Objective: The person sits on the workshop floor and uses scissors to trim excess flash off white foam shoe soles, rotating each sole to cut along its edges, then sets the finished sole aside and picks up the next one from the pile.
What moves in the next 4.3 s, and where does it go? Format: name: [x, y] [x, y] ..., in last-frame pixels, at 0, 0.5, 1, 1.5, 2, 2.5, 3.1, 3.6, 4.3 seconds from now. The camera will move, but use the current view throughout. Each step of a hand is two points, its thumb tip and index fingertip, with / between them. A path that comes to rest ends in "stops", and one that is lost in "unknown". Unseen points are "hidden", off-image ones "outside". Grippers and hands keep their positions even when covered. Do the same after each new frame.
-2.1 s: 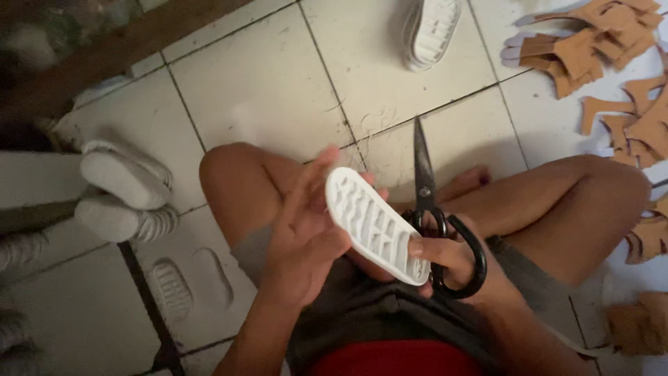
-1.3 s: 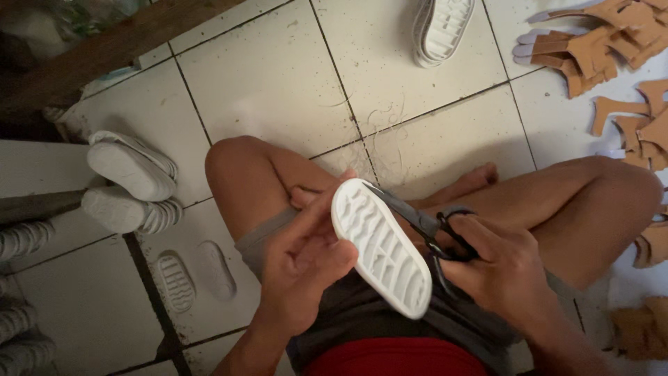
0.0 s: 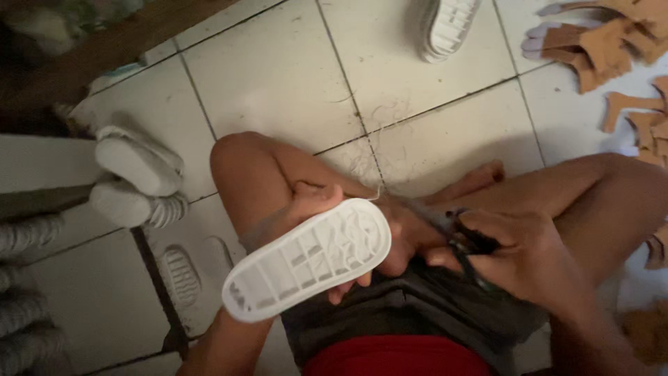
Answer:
black scissors: [449, 232] [436, 203] [449, 235] [441, 233] [442, 211] [435, 194] [406, 134] [356, 203] [392, 232]
white foam shoe sole: [308, 259] [354, 224] [320, 225] [359, 230] [332, 199] [377, 189] [453, 16] stops
white foam shoe sole: [218, 261] [218, 261] [218, 261] [218, 261] [218, 261] [218, 261] [218, 261] [179, 266] [3, 335]
left hand: [342, 185]/[399, 232] [391, 267]/[370, 186] [369, 261]/[335, 174] [381, 279]/[382, 204] [327, 179]/[348, 170] [374, 186]/[385, 187] [202, 218]/[196, 202] [223, 240]/[204, 239] [157, 229]/[162, 176]
right hand: [439, 261]/[459, 232] [433, 234]/[412, 243] [450, 268]/[477, 226] [445, 260]/[465, 231] [434, 232]/[428, 223] [408, 221]/[412, 225] [389, 138]/[386, 145] [355, 226]/[362, 220] [392, 267]/[391, 236]

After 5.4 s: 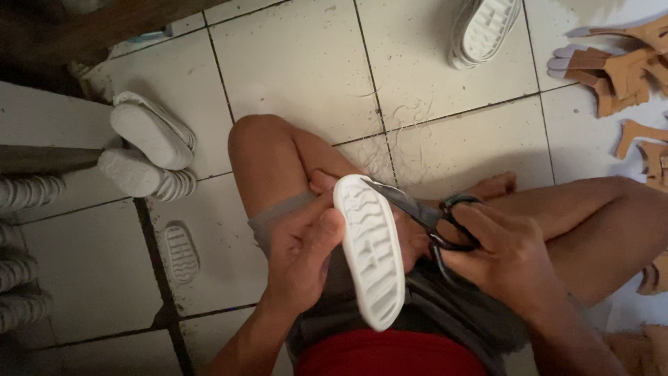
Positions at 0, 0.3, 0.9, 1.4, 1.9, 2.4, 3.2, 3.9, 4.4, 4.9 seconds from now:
black scissors: [432, 219] [438, 221] [450, 230] [469, 218] [486, 183] [453, 232] [452, 205] [459, 241] [445, 240] [463, 203]
white foam shoe sole: [369, 251] [354, 266] [338, 271] [402, 243] [417, 277] [420, 238] [361, 229] [348, 213] [386, 221] [394, 214]
left hand: [333, 218]/[363, 187] [329, 210]/[366, 222] [352, 192]/[388, 248] [355, 207]/[384, 184] [385, 242]/[414, 209] [375, 218]/[382, 173] [414, 272]/[383, 184] [395, 263]/[362, 172] [412, 293]/[416, 234] [409, 270]/[411, 171]
right hand: [442, 240]/[452, 219] [443, 245]/[461, 229] [454, 257]/[471, 224] [447, 249]/[447, 224] [441, 220]/[435, 213] [453, 262]/[478, 230] [430, 238]/[416, 236] [465, 270]/[488, 234] [458, 264]/[470, 229] [438, 231]/[433, 241]

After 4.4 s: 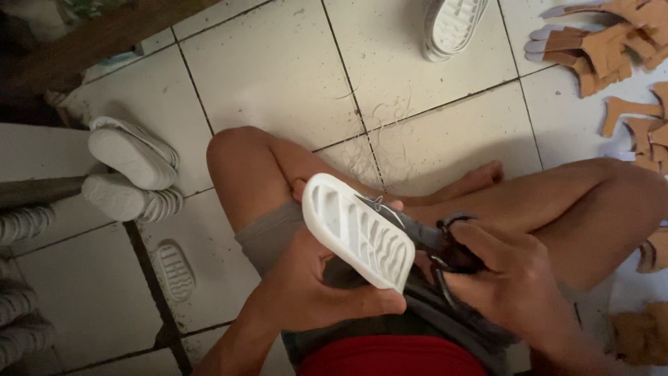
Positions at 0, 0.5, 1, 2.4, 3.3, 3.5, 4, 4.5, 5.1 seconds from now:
black scissors: [430, 240] [444, 202] [434, 227] [452, 197] [442, 239] [445, 242] [426, 242] [427, 217] [441, 211]
white foam shoe sole: [358, 234] [366, 223] [375, 232] [331, 236] [302, 257] [303, 244] [342, 234] [353, 205] [397, 203]
left hand: [391, 304]/[393, 242] [387, 280]/[384, 178] [341, 219]/[331, 164] [396, 259]/[379, 196] [323, 262]/[373, 214] [381, 272]/[345, 189] [385, 291]/[375, 210] [375, 224]/[381, 194] [372, 189]/[383, 148]
right hand: [444, 264]/[453, 227] [421, 233]/[417, 243] [449, 258]/[459, 215] [435, 229]/[424, 236] [449, 271]/[470, 230] [451, 272]/[474, 233] [430, 270]/[447, 235] [413, 242]/[410, 240] [422, 233]/[411, 241]

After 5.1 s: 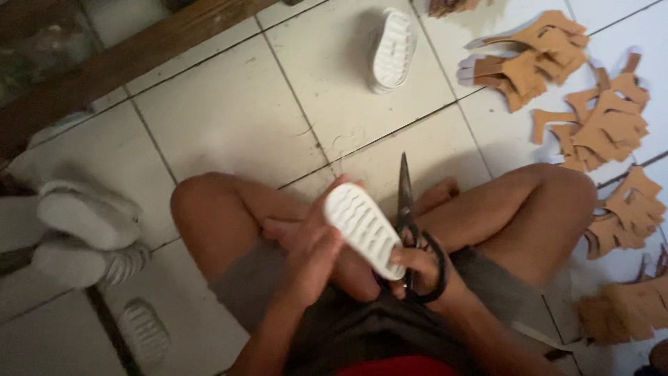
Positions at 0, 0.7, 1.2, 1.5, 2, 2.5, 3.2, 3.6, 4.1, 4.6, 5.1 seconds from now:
black scissors: [408, 230] [410, 245] [417, 123] [389, 145] [329, 212] [352, 218] [400, 260] [389, 254] [394, 252] [398, 248] [408, 241]
white foam shoe sole: [365, 230] [346, 261] [377, 98] [395, 54] stops
white foam shoe sole: [145, 330] [145, 330] [145, 330] [140, 334] [135, 339] [259, 281] [281, 305] [316, 294] [309, 299] [338, 310] [285, 339]
left hand: [338, 221]/[345, 180] [314, 224]/[361, 228] [234, 246]/[236, 225] [153, 308]/[148, 309] [163, 308]/[148, 312] [267, 258]/[245, 206] [250, 257]/[253, 191] [295, 265]/[281, 207] [288, 260]/[291, 214] [303, 257]/[316, 221] [304, 241]/[343, 280]
right hand: [394, 254]/[385, 263] [412, 269]/[418, 245] [401, 131]/[391, 145] [372, 153]/[373, 170] [326, 232]/[326, 231] [343, 240]/[335, 246] [407, 291]/[420, 251] [400, 281]/[410, 249] [410, 279]/[412, 240] [414, 274]/[426, 245] [423, 267]/[433, 240]

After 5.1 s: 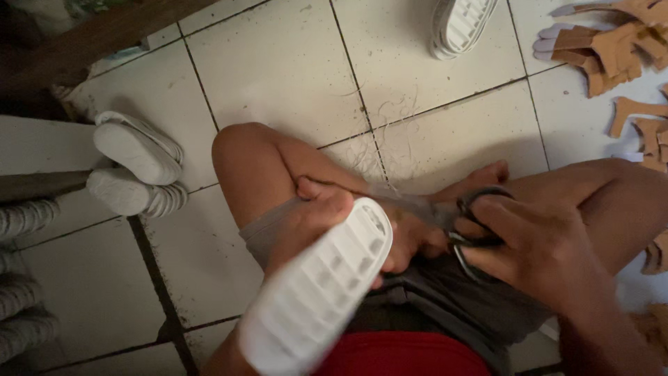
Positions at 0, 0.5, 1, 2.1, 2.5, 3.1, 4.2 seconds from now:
black scissors: [447, 219] [449, 191] [456, 237] [460, 200] [453, 227] [442, 227] [448, 222]
white foam shoe sole: [318, 287] [341, 234] [320, 232] [397, 201] [388, 199] [401, 230] [324, 273]
left hand: [341, 201]/[374, 246] [397, 250]/[380, 187] [391, 255]/[369, 192] [386, 247]/[379, 151] [343, 193]/[342, 122] [363, 227]/[362, 158] [345, 186]/[381, 225]
right hand: [459, 249]/[476, 222] [429, 222]/[416, 219] [446, 274]/[467, 249] [441, 231]/[436, 247] [449, 265]/[464, 224] [450, 252]/[465, 230] [434, 256]/[462, 233]

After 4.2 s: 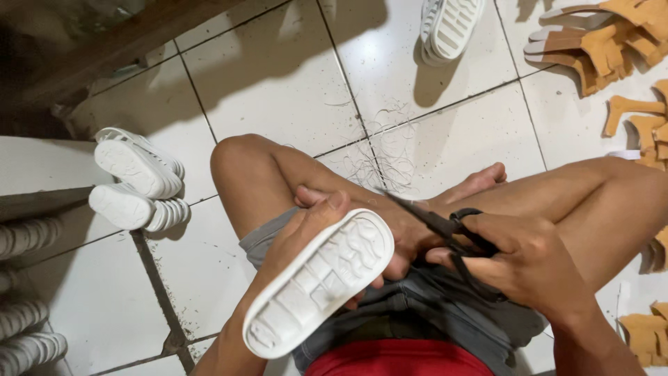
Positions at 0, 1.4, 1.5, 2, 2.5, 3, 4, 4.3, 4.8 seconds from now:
black scissors: [444, 228] [435, 241] [439, 241] [439, 242] [432, 236] [441, 206] [503, 79] [506, 70] [506, 70]
white foam shoe sole: [319, 283] [317, 267] [317, 259] [316, 244] [361, 230] [361, 186] [470, 17] [465, 23] hidden
stack of white foam soles: [450, 28] [450, 28] [450, 28] [450, 28] [450, 28] [450, 28] [450, 28] [451, 25] [437, 13]
left hand: [339, 195]/[377, 232] [383, 293]/[330, 191] [381, 289]/[331, 187] [372, 287]/[335, 189] [380, 278]/[384, 215] [362, 167]/[387, 166] outside outside outside
right hand: [431, 261]/[457, 238] [419, 286]/[450, 240] [423, 288]/[454, 245] [431, 288]/[451, 253] [426, 269]/[456, 248] [426, 226]/[419, 220] [485, 76]/[500, 82] outside [390, 61]/outside

